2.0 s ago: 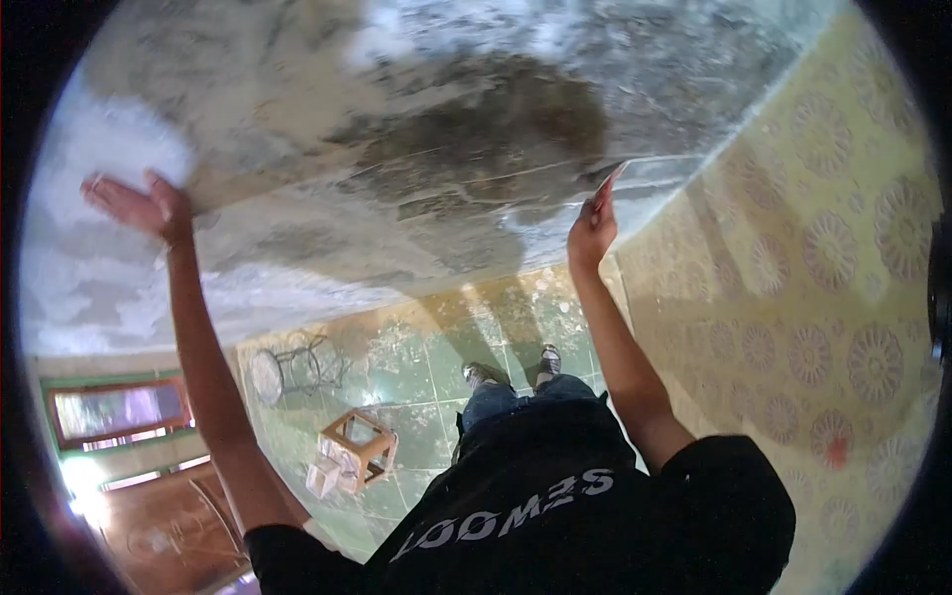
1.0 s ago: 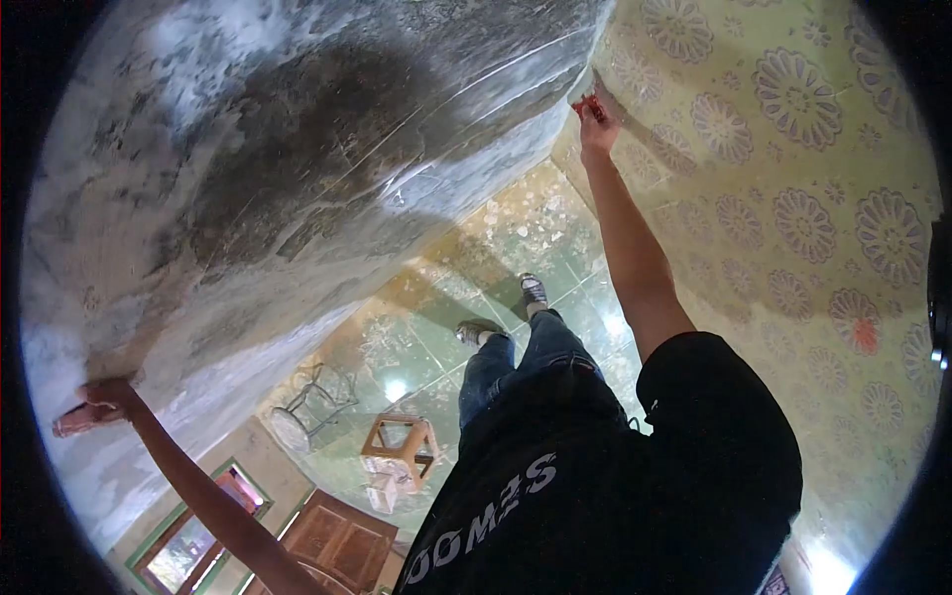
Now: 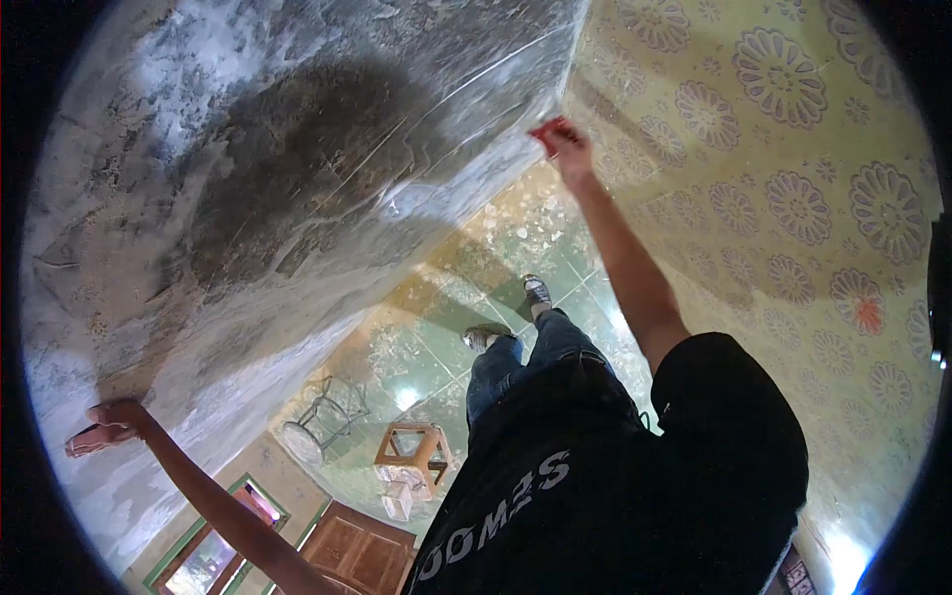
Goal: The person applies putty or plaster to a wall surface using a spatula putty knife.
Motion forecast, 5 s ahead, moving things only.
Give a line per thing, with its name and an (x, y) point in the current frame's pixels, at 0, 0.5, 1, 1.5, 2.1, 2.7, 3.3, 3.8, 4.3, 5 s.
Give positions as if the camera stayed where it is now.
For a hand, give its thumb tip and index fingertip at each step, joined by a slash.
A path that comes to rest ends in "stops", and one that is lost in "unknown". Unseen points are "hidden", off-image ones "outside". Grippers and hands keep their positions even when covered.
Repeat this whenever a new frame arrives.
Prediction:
red plastic putty knife: (549, 131) (561, 98) (495, 134) (391, 215) (275, 318) (415, 241) (591, 58) (578, 59) (476, 109) (254, 314)
left hand: (90, 406)/(70, 441) (91, 409)/(71, 441) (98, 408)/(80, 430) (100, 414)/(74, 443) (113, 447)/(80, 448) (108, 444)/(78, 442) (98, 423)/(75, 435) (99, 415)/(84, 409) (99, 423)/(76, 436) (212, 440)/(203, 438)
right hand: (546, 132)/(545, 125) (556, 104)/(559, 89) (488, 147)/(494, 131) (385, 229)/(385, 207) (273, 324)/(267, 309) (420, 247)/(419, 225) (591, 58)/(595, 50) (583, 57)/(583, 51) (486, 110)/(488, 98) (252, 317)/(254, 303)

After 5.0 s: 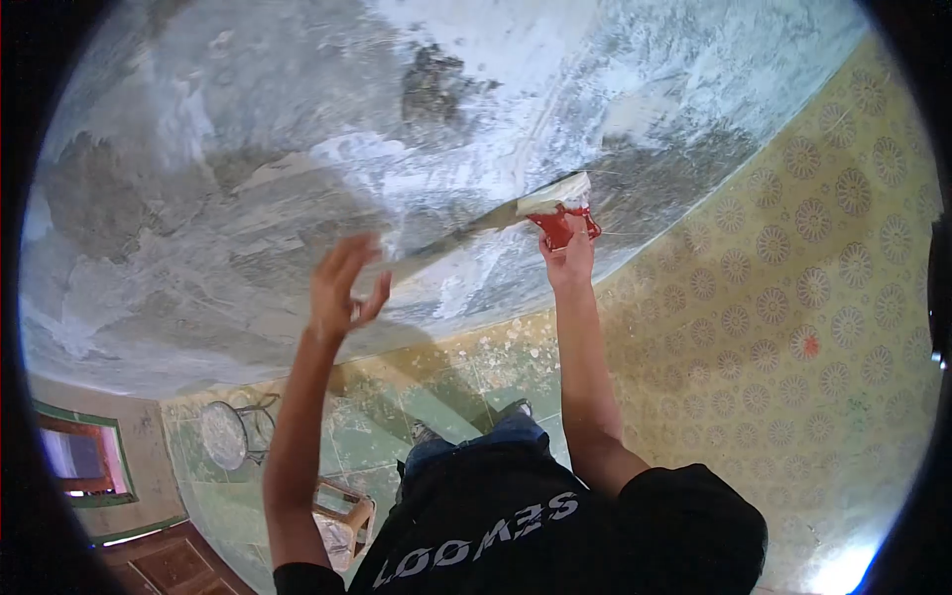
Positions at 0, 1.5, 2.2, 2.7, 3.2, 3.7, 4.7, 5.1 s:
red plastic putty knife: (561, 216) (594, 95) outside (230, 62) (401, 47) (401, 139) hidden outside
left hand: (382, 269)/(378, 255) (337, 424)/(335, 419) (331, 424)/(328, 420) (329, 452)/(327, 448) (321, 455)/(319, 452) (334, 468)/(331, 464) (253, 402)/(254, 398) (257, 373)/(258, 370)
right hand: (569, 215)/(569, 210) (615, 116)/(613, 99) outside (284, 84)/(214, 69) (456, 86)/(389, 52) (439, 208)/(413, 132) unknown

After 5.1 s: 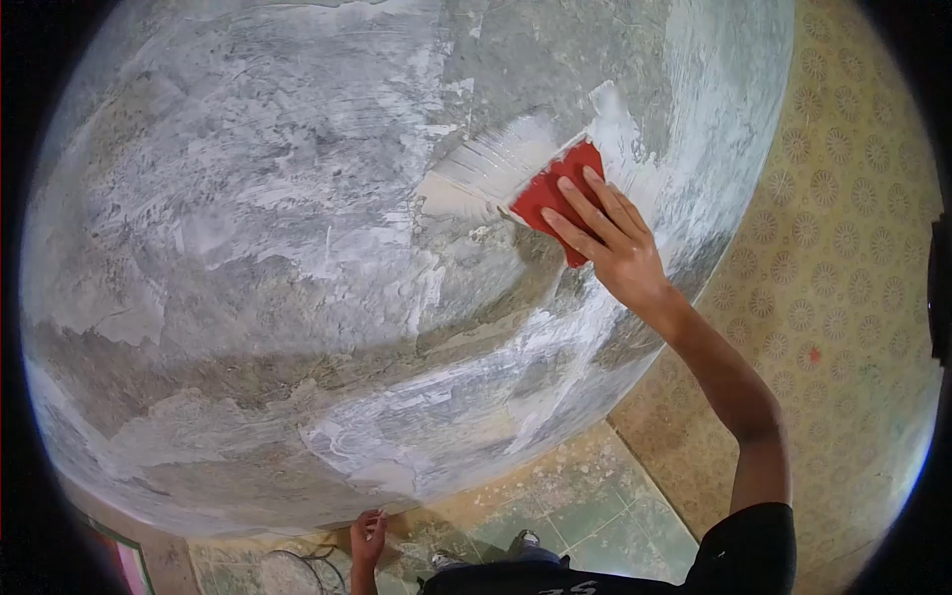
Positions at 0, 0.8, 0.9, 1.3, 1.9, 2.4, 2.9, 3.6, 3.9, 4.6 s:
red plastic putty knife: (561, 193) (493, 262) (547, 205) (560, 154) (650, 132) (574, 282) (687, 168) (690, 191) (625, 208) (694, 219)
left hand: (383, 516)/(379, 514) (400, 501)/(394, 500) (401, 502)/(394, 499) (403, 502)/(398, 501) (399, 501)/(395, 501) (408, 499)/(401, 497) (413, 504)/(408, 504) (434, 493)/(425, 492) (431, 498)/(424, 496) (424, 502)/(419, 501)
right hand: (587, 231)/(546, 210) (526, 298)/(488, 256) (584, 241)/(564, 195) (565, 209)/(564, 148) (673, 176)/(666, 137) (590, 310)/(581, 275) (695, 188)/(694, 163) (692, 217)/(700, 188) (609, 235)/(624, 195) (707, 219)/(702, 210)

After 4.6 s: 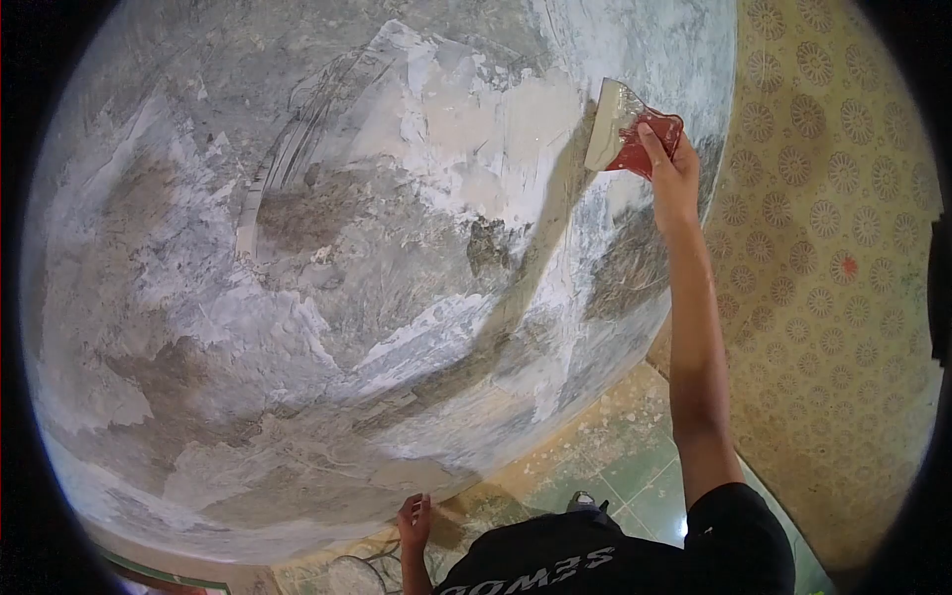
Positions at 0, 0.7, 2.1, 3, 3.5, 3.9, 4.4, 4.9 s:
red plastic putty knife: (631, 132) (546, 154) (547, 107) (552, 60) (550, 78) (547, 100) (546, 103) (541, 110)
left hand: (427, 498)/(426, 497) (438, 484)/(436, 484) (435, 489)/(433, 487) (438, 500)/(437, 500) (460, 477)/(457, 475) (460, 495)/(456, 492) (457, 492)/(454, 489) (458, 486)/(456, 485)
right hand: (647, 128)/(640, 118) (556, 197)/(550, 153) (553, 134)/(529, 103) (562, 52)/(554, 57) (560, 82)/(551, 66) (555, 100)/(548, 84) (552, 104)/(550, 87) (548, 112)/(546, 95)

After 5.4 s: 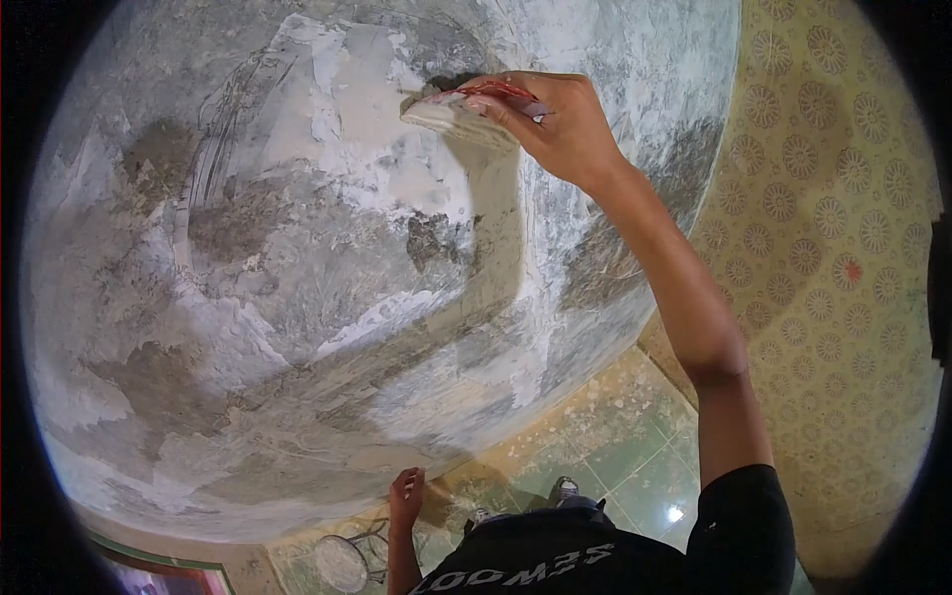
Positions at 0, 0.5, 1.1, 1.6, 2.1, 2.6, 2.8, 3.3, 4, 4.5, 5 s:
red plastic putty knife: (473, 106) (452, 148) (511, 75) (418, 211) (511, 65) (430, 66) (406, 102) (398, 169) (442, 244) (524, 207) (488, 97)
left hand: (422, 473)/(420, 470) (417, 472)/(415, 470) (407, 480)/(407, 478) (396, 475)/(396, 472) (392, 476)/(393, 474) (390, 479)/(390, 477) (396, 478)/(396, 476) (416, 482)/(414, 479) (446, 502)/(445, 502) (442, 504)/(439, 503) (438, 507)/(438, 507)
right hand: (478, 106)/(472, 90) (468, 150)/(458, 133) (527, 52)/(517, 59) (423, 246)/(389, 213) (511, 54)/(519, 60) (430, 50)/(426, 46) (414, 97)/(404, 75) (405, 160)/(390, 158) (470, 202)/(457, 210) (551, 243)/(527, 232) (506, 96)/(488, 77)

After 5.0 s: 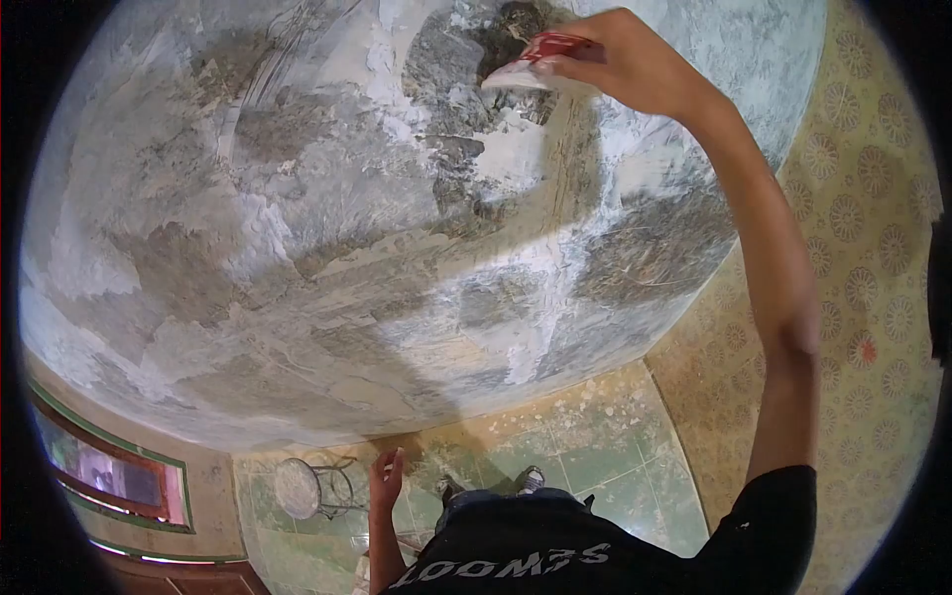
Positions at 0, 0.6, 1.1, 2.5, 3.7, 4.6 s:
red plastic putty knife: (535, 62) (501, 147) (573, 209) (578, 168) (535, 131) (510, 138)
left hand: (400, 452)/(400, 453) (414, 437)/(414, 437) (421, 448)/(419, 450) (366, 418)/(368, 418) (363, 404)/(366, 402) (364, 400)/(367, 400)
right hand: (552, 64)/(541, 45) (524, 130)/(504, 132) (600, 224)/(589, 215) (599, 159)/(589, 158) (526, 148)/(539, 111) (491, 180)/(505, 116)

